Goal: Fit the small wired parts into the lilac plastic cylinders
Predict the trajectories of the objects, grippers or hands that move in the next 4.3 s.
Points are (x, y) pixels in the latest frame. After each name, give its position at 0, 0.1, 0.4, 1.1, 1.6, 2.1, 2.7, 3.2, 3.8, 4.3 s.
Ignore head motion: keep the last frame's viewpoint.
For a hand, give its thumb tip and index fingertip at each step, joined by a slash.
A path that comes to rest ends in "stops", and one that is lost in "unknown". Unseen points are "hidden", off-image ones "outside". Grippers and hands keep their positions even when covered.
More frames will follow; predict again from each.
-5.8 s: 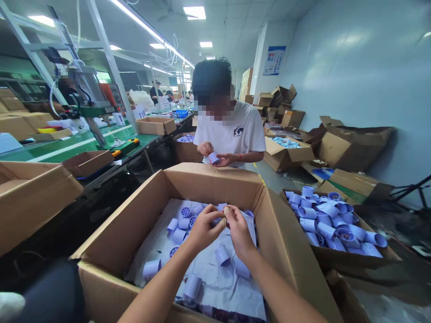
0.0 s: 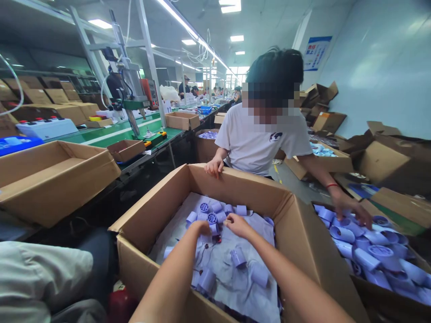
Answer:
lilac plastic cylinder: hidden (213, 228) (227, 218) (231, 231) (230, 229) (231, 225) (233, 226) (231, 217) stops
small red wired part: hidden (231, 213) (240, 221) (247, 213) (247, 212) (257, 213) (244, 212) (251, 212) (249, 213) (247, 213)
right hand: (224, 224)/(227, 224) (230, 214)/(232, 216) (245, 209)/(242, 212) (252, 213)/(249, 211) (252, 210)/(247, 209) (261, 204)/(260, 203) (247, 212)/(247, 211) (256, 210)/(252, 207) (253, 216)/(250, 210) (251, 217)/(248, 212)

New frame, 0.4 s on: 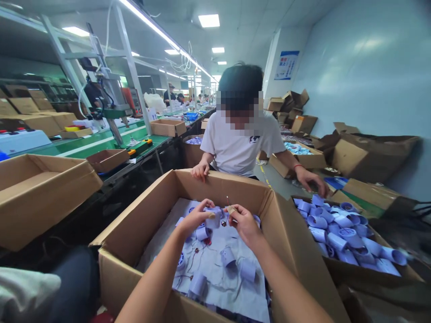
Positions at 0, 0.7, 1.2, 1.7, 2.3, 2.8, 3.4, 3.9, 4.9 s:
lilac plastic cylinder: (213, 219) (217, 230) (216, 228) (217, 225) (219, 225) (218, 217) stops
small red wired part: (224, 220) (231, 212) (231, 211) (241, 210) (229, 211) (234, 210) (232, 210) stops
left hand: (215, 215)/(215, 209) (229, 221)/(231, 220) (227, 217)/(225, 224) (225, 211)/(225, 218) (227, 217)/(227, 214) (225, 231)/(220, 203) (222, 229)/(220, 211) (221, 231)/(221, 213) (223, 233)/(222, 217)
right hand: (228, 208)/(227, 211) (234, 210)/(233, 210) (234, 207)/(231, 208) (243, 202)/(243, 201) (231, 210)/(231, 210) (237, 207)/(235, 206) (235, 212)/(233, 208) stops

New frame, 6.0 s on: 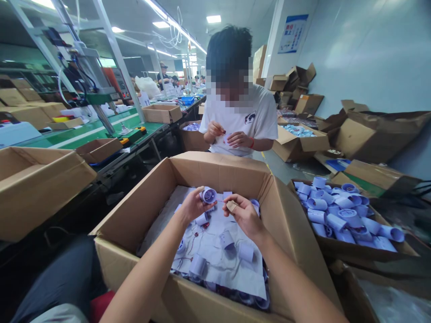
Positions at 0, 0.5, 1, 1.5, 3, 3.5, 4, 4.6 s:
lilac plastic cylinder: (209, 196) (213, 197) (213, 197) (214, 198) (221, 203) (224, 202) (227, 205) (227, 208)
left hand: (205, 188)/(210, 192) (212, 188)/(214, 190) (211, 189)/(214, 189) (212, 190)/(214, 189) (222, 198)/(223, 199) (222, 196)/(223, 198) (227, 201)/(228, 199) (227, 203)/(229, 201)
right hand: (227, 203)/(225, 203) (219, 210)/(219, 207) (220, 206)/(220, 206) (220, 204)/(221, 202) (223, 204)/(220, 205) stops

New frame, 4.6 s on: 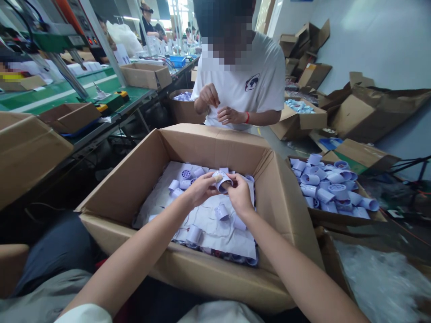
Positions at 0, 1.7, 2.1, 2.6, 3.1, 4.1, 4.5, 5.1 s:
lilac plastic cylinder: (224, 183) (324, 203) hidden hidden hidden hidden hidden hidden
lilac plastic cylinder: hidden hidden (204, 177) (197, 168) (201, 174) (209, 185) (209, 192) (209, 196)
small red wired part: hidden hidden (201, 199) (199, 203) (213, 174) (220, 176) (220, 181) (237, 172)
left hand: (224, 178)/(226, 176) (200, 195)/(197, 194) (206, 182)/(203, 179) (205, 165)/(199, 171) (208, 173)/(209, 165) (219, 180)/(220, 178) (222, 189)/(222, 188) (219, 199)/(223, 193)
right hand: (221, 181)/(223, 177) (317, 202)/(327, 202) (320, 188)/(330, 182) (198, 204)/(201, 203) (214, 176)/(213, 182) (223, 178)/(220, 179) (219, 179)/(215, 180) (239, 169)/(235, 167)

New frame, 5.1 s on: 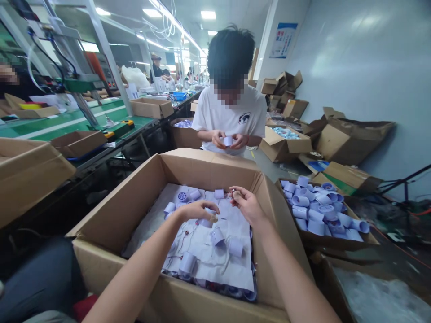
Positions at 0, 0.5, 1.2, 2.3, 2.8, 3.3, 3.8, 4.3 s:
lilac plastic cylinder: (205, 219) (205, 195) (207, 195) (209, 195) (210, 196) stops
small red wired part: (231, 195) (226, 200) (223, 200) stops
left hand: (214, 222)/(218, 215) (209, 205)/(210, 184) (212, 202)/(212, 188) (211, 203)/(213, 189) (211, 203)/(214, 190) (217, 207)/(217, 193) (215, 204)/(214, 191) (216, 205)/(214, 190)
right hand: (232, 192)/(230, 190) (226, 199)/(226, 194) (223, 199)/(225, 195) stops

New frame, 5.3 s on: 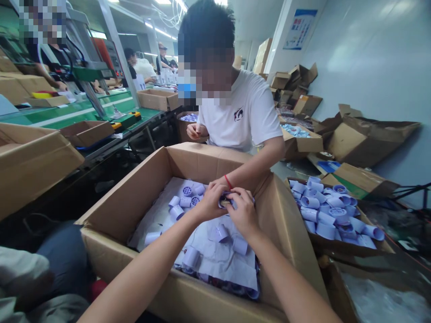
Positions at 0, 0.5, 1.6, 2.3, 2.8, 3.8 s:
left hand: (229, 207)/(230, 196) (230, 207)/(228, 195) (224, 208)/(230, 202) (220, 207)/(227, 203) (223, 206)/(227, 199) (220, 198)/(219, 197)
right hand: (229, 201)/(224, 200) (229, 201)/(222, 200) (226, 207)/(229, 196) (225, 205)/(225, 198) (216, 201)/(224, 193) unknown

